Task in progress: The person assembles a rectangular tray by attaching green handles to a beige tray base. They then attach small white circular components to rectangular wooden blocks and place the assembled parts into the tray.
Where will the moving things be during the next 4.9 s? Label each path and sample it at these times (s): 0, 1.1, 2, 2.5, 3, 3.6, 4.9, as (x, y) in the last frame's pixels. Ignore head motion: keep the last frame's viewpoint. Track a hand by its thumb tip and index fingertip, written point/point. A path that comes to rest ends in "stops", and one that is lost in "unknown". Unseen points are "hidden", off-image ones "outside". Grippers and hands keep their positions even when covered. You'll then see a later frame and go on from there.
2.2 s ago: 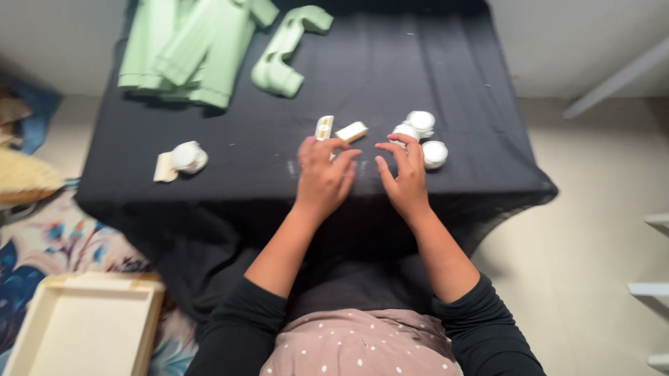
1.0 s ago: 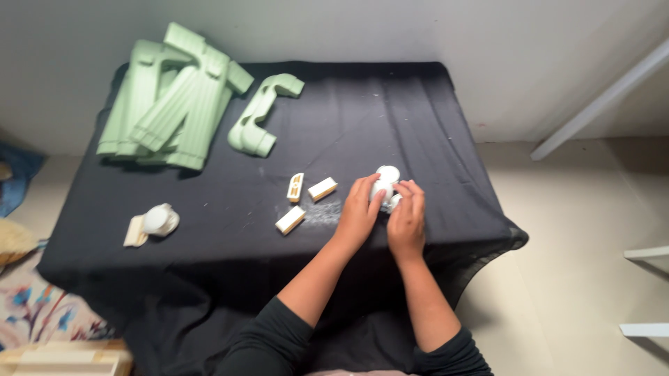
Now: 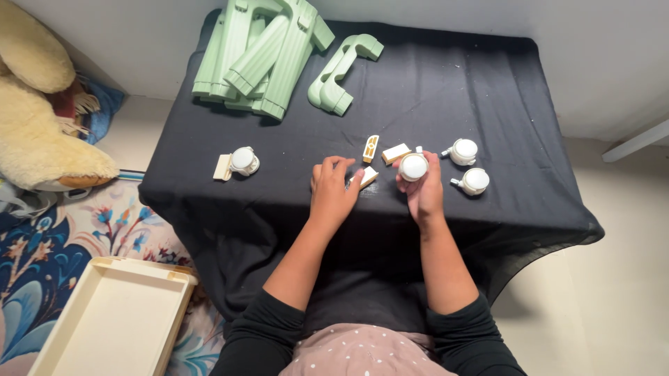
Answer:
white caster wheel: (414, 166) (406, 172) (399, 185) (400, 188) (398, 188) (393, 189) (400, 180)
cream rectangular block: (366, 178) (375, 164) (377, 166) (380, 171) (377, 171) (368, 176) (378, 178)
left hand: (362, 175)/(352, 162) (374, 147)/(386, 155) (371, 151)/(381, 159) (379, 155)/(383, 164) (368, 149)/(386, 162) (373, 142)/(415, 156) (376, 146)/(410, 165)
right hand: (433, 155)/(412, 154) (407, 165)/(402, 160) (400, 171)/(397, 171) (402, 171)/(399, 175) (401, 174)/(397, 175) (403, 175)/(390, 179) (421, 158)/(409, 149)

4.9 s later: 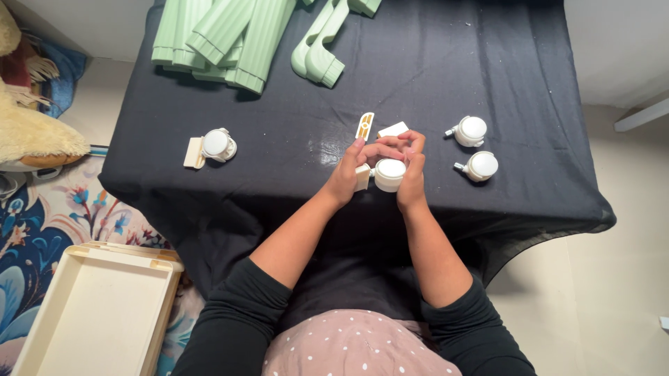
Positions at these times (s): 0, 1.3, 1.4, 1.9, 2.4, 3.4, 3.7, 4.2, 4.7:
white caster wheel: (389, 174) (382, 177) (382, 176) (381, 177) (382, 171) (291, 184) (173, 224) (127, 193) (175, 122)
cream rectangular block: (362, 176) (355, 173) (355, 173) (354, 173) (355, 168) (285, 212) (155, 248) (120, 223) (175, 149)
left hand: (361, 138)/(399, 158) (351, 126)/(394, 163) (352, 126)/(395, 163) (351, 127)/(393, 163) (346, 123)/(391, 155) (285, 184)/(276, 163) (201, 222)/(178, 199) (156, 203)/(140, 188) (164, 206)/(150, 189)
right hand: (412, 150)/(400, 139) (399, 153)/(368, 145) (400, 153)/(368, 146) (398, 153)/(369, 150) (403, 146)/(372, 139) (311, 182)/(310, 157) (209, 212)/(210, 179) (182, 194)/(181, 169) (187, 192)/(182, 184)

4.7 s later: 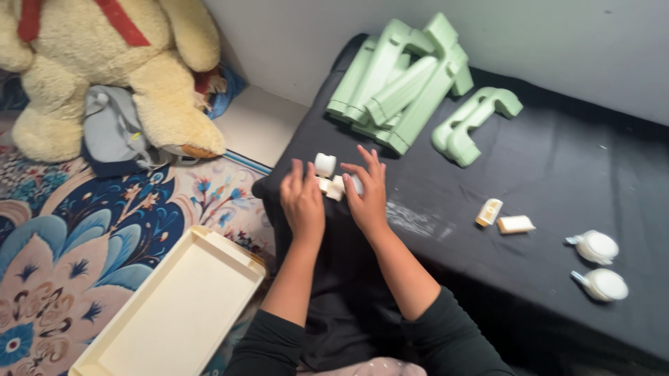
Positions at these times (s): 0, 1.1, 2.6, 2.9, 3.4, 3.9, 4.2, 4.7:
white caster wheel: (605, 285) (572, 241) (592, 229) (562, 208) (546, 205) (538, 202) (530, 204) (528, 207)
cream rectangular block: (515, 223) (515, 223) (550, 177) (548, 176) (529, 184) (533, 181) (524, 183) (527, 186)
left hand: (318, 180)/(313, 163) (595, 251)/(618, 232) (550, 178)/(556, 171) (546, 171)/(554, 150) (540, 168)/(536, 168) (545, 163)/(540, 165) (539, 161)/(533, 165) (543, 165)/(529, 170)
right hand: (345, 176)/(342, 168) (594, 263)/(619, 241) (637, 226)/(624, 215) (598, 209)/(601, 190) (597, 204)/(579, 187) (577, 202)/(573, 185) (567, 201)/(562, 186) (564, 203)/(555, 190)

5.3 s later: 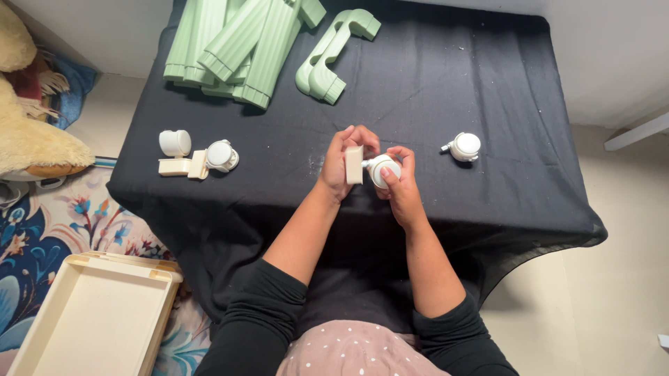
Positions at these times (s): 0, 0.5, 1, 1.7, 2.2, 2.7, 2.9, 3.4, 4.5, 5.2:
white caster wheel: (385, 172) (385, 168) (385, 171) (387, 176) (389, 177) (388, 179) (388, 178) (386, 184) (406, 234) (398, 237)
cream rectangular block: (353, 165) (357, 172) (356, 172) (356, 172) (360, 179) (359, 180) (360, 179) (357, 179) (370, 228) (364, 229)
left hand: (350, 128)/(368, 145) (353, 134)/(397, 155) (348, 133)/(394, 158) (356, 143)/(394, 163) (359, 148)/(390, 164) (359, 148)/(390, 167) (357, 147)/(388, 166) (356, 142)/(393, 173) (347, 162)/(408, 213) (343, 167)/(401, 217)
right hand: (386, 168)/(389, 154) (390, 163)/(398, 152) (387, 168)/(399, 149) (390, 171)/(396, 153) (391, 170)/(394, 161) (389, 172)/(392, 163) (389, 172)/(392, 162) (393, 174)/(398, 155) (427, 217)/(416, 178) (420, 221)/(410, 185)

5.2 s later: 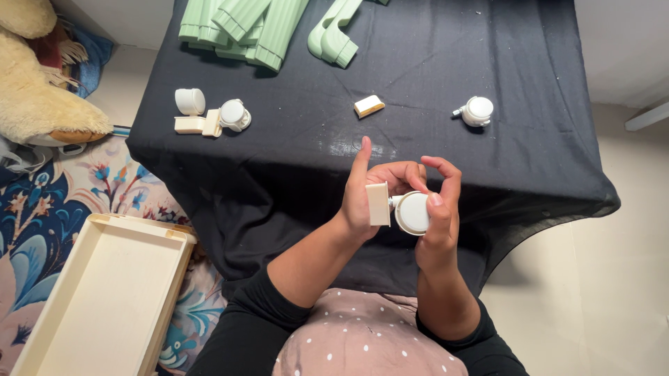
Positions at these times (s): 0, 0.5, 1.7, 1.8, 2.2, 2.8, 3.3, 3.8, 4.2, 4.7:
white caster wheel: (413, 212) (367, 202) (209, 176) (205, 175) (213, 132) stops
white caster wheel: (477, 111) (477, 111) (477, 111) (477, 111) (477, 111) (477, 111) (465, 140) (416, 134) (411, 134) (395, 133)
cream rectangular block: (378, 204) (337, 198) (181, 177) (178, 176) (187, 133) stops
cream rectangular block: (368, 106) (368, 106) (368, 106) (368, 106) (368, 106) (368, 106) (368, 106) (368, 106) (372, 123) (351, 122)
left hand: (361, 140)/(417, 193) (308, 143)/(369, 166) (177, 177)/(165, 162) (173, 180)/(163, 165) (266, 182)/(268, 176) (459, 138)/(454, 111) (450, 136)/(463, 120) (365, 126)/(367, 106) (367, 134)/(363, 123) (348, 129)/(354, 114)
right hand: (437, 197)/(428, 161) (383, 185)/(381, 171) (218, 183)/(215, 159) (217, 188)/(211, 161) (335, 175)/(334, 159) (463, 138)/(494, 116) (454, 135)/(455, 126) (416, 126)/(409, 118) (409, 132)/(411, 119) (387, 147)/(401, 120)

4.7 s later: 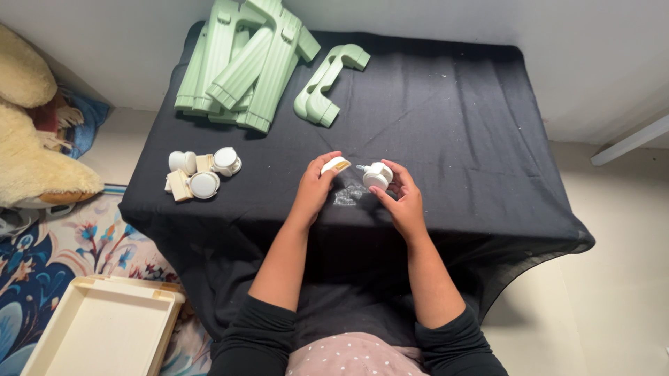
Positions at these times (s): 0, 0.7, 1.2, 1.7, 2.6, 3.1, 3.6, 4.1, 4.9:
white caster wheel: (377, 176) (376, 175) (375, 175) (376, 175) (365, 194) (364, 199) (355, 172) (371, 179) (370, 183)
cream rectangular block: (336, 166) (354, 160) (355, 162) (356, 164) (339, 204) (340, 212) (355, 199) (368, 204) (368, 208)
left hand: (334, 171)/(339, 156) (338, 160)/(353, 148) (341, 164)/(353, 150) (344, 167)/(358, 156) (338, 178)/(369, 179) (335, 187)/(363, 185) (355, 194)/(358, 160) (376, 222)/(374, 162) (377, 224)/(376, 177)
right hand: (372, 188)/(383, 162) (371, 186)/(386, 166) (369, 186)/(383, 167) (373, 184)/(383, 166) (372, 199)/(379, 177) (371, 207)/(371, 179) (356, 229)/(369, 163) (368, 221)/(381, 167) (370, 227)/(379, 179)

